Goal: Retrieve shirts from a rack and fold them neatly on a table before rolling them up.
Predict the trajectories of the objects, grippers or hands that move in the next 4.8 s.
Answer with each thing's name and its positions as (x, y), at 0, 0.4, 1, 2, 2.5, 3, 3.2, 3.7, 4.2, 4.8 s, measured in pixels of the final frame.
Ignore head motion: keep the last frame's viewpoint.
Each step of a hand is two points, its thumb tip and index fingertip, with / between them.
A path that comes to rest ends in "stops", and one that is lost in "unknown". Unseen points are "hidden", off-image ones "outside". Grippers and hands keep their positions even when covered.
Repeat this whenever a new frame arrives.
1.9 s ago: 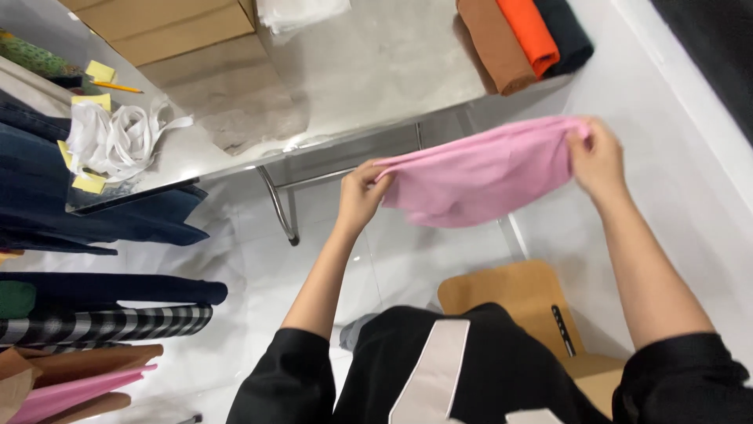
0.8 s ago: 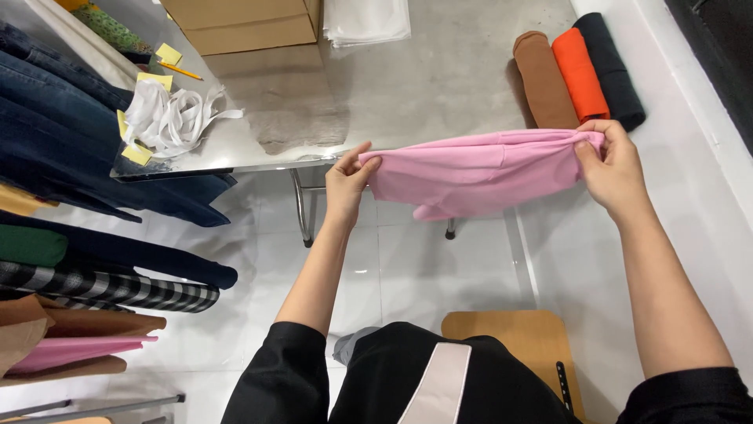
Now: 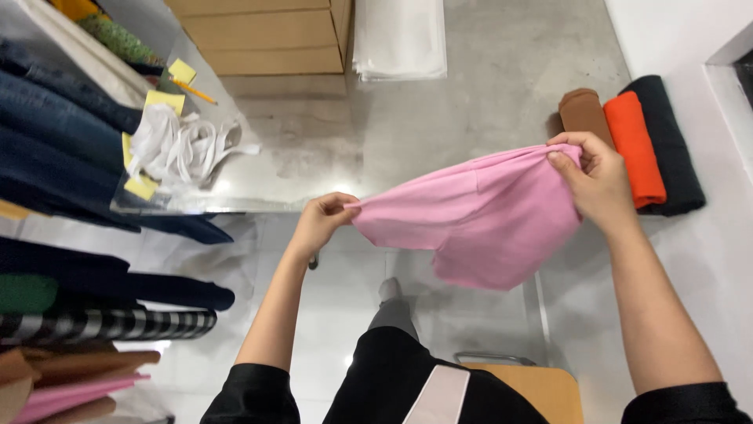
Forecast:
pink t-shirt: (488, 214) (498, 162) (512, 238) (473, 135) (469, 124) (472, 116) (470, 122) (468, 140) stops
left hand: (358, 208)/(360, 206) (378, 176)/(385, 182) (388, 216)/(392, 204) (371, 104)/(373, 104) (379, 82)/(375, 80) (405, 139)/(399, 133) (427, 166)/(419, 167) (431, 200)/(421, 203) (429, 203)/(419, 209) (420, 206)/(410, 213)
right hand: (553, 153)/(552, 143) (560, 104)/(558, 97) (613, 203)/(616, 195) (518, 55)/(516, 50) (490, 61)/(492, 52) (505, 117)/(509, 101) (506, 174)/(519, 159) (491, 223)/(492, 216) (502, 238)/(516, 239) (515, 234)/(522, 232)

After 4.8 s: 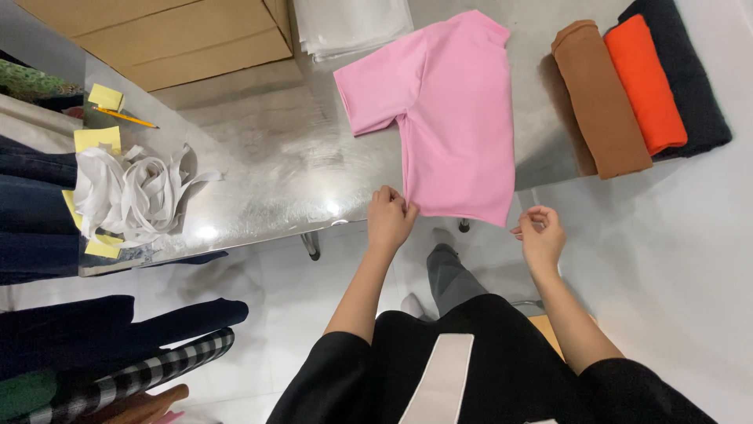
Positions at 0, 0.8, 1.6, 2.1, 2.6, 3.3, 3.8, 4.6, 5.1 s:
pink t-shirt: (453, 118) (457, 111) (455, 87) (455, 96) (454, 111) (451, 102) (448, 100) (449, 103) (452, 115)
left hand: (412, 205)/(403, 215) (410, 144)/(402, 151) (350, 97)/(335, 96) (357, 75)/(355, 76) (426, 95)/(436, 65) (407, 114)/(395, 89) (410, 91)/(407, 64) (421, 55)/(408, 45) (415, 51)/(420, 47)
right hand: (522, 216)/(530, 212) (496, 42)/(501, 37) (415, 91)/(409, 70) (400, 127)/(397, 109) (460, 71)/(463, 61) (450, 112)/(450, 80) (459, 47)/(456, 44) outside (494, 16)/(489, 19)

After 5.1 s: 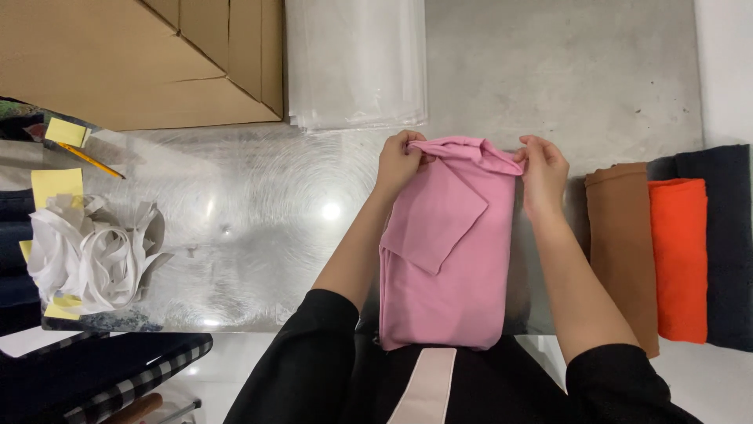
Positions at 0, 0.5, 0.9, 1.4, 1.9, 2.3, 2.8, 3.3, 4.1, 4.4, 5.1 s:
pink t-shirt: (453, 241) (450, 248) (449, 254) (445, 254) (444, 273) (448, 275) (466, 259) (464, 273) (461, 261) (449, 222) (447, 239)
left hand: (426, 150)/(433, 145) (427, 171)/(417, 168) (427, 177)/(416, 175) (415, 177)/(418, 149) (405, 220)/(411, 214) (408, 232)/(417, 221) (418, 226)/(426, 217) (426, 253)/(425, 244) (436, 265)/(432, 246) (472, 279)/(475, 248) (433, 249)/(424, 234)
right hand: (529, 139)/(522, 137) (494, 177)/(503, 160) (474, 164)/(481, 140) (467, 183)/(464, 166) (466, 229)/(473, 224) (454, 229)/(455, 203) (474, 204)/(460, 182) (464, 251)/(460, 218) (462, 237)/(472, 204) (461, 200)/(466, 176) (440, 261)/(444, 226)

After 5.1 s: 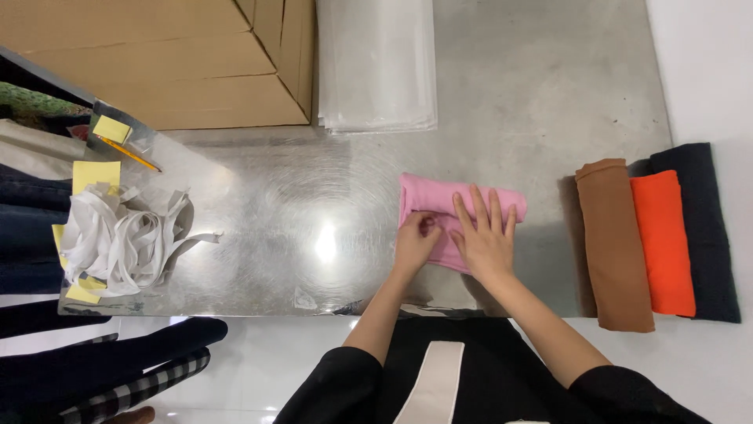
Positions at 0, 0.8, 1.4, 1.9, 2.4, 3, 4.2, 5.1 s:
pink t-shirt: (456, 214) (444, 229) (428, 220) (421, 223) (430, 245) (578, 247) (716, 227) (705, 240)
left hand: (443, 228)/(435, 215) (409, 217)/(399, 207) (384, 215)/(377, 209) (394, 212)/(379, 203) (403, 255)/(429, 207) (568, 244)/(604, 198) (611, 183)/(607, 160) (422, 277)/(415, 253)
right hand: (451, 232)/(455, 197) (464, 215)/(468, 193) (441, 238)/(447, 202) (419, 253)/(426, 213) (436, 272)/(445, 235) (597, 290)/(636, 250) (702, 225)/(732, 204) (429, 282)/(427, 254)

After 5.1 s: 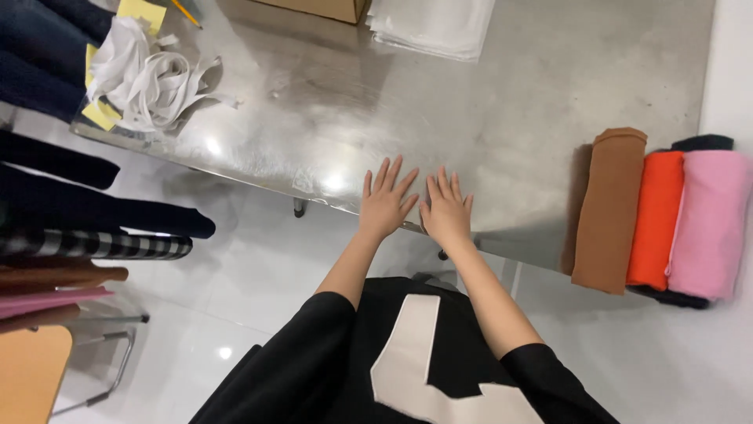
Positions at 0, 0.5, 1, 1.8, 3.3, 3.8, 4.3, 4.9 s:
brown long-sleeved shirt: (59, 277) (59, 277) (59, 277) (59, 277) outside outside (70, 266) (130, 244)
left hand: (417, 196)/(418, 171) (371, 219)/(376, 196) (302, 235)/(303, 208) outside outside outside outside outside
right hand: (423, 202)/(429, 177) (395, 224)/(401, 202) (363, 231)/(375, 213) (15, 256)/(23, 251) outside unknown

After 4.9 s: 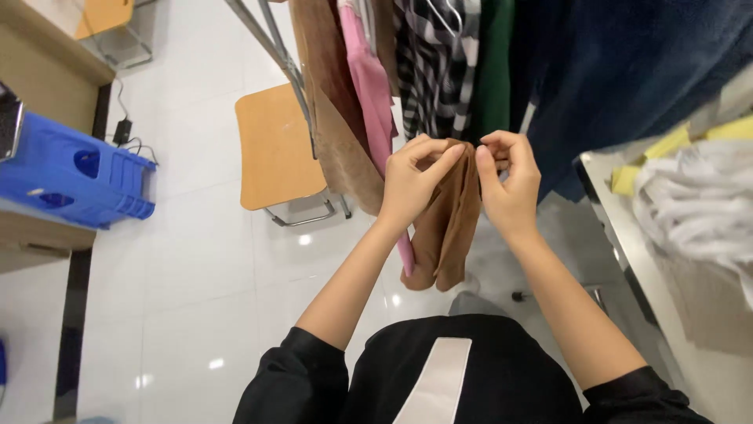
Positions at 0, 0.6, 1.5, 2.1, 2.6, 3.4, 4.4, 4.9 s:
brown long-sleeved shirt: (447, 218) outside outside outside outside outside outside outside
left hand: (464, 151)/(460, 148) outside outside outside outside outside outside outside
right hand: (484, 144)/(486, 140) outside unknown

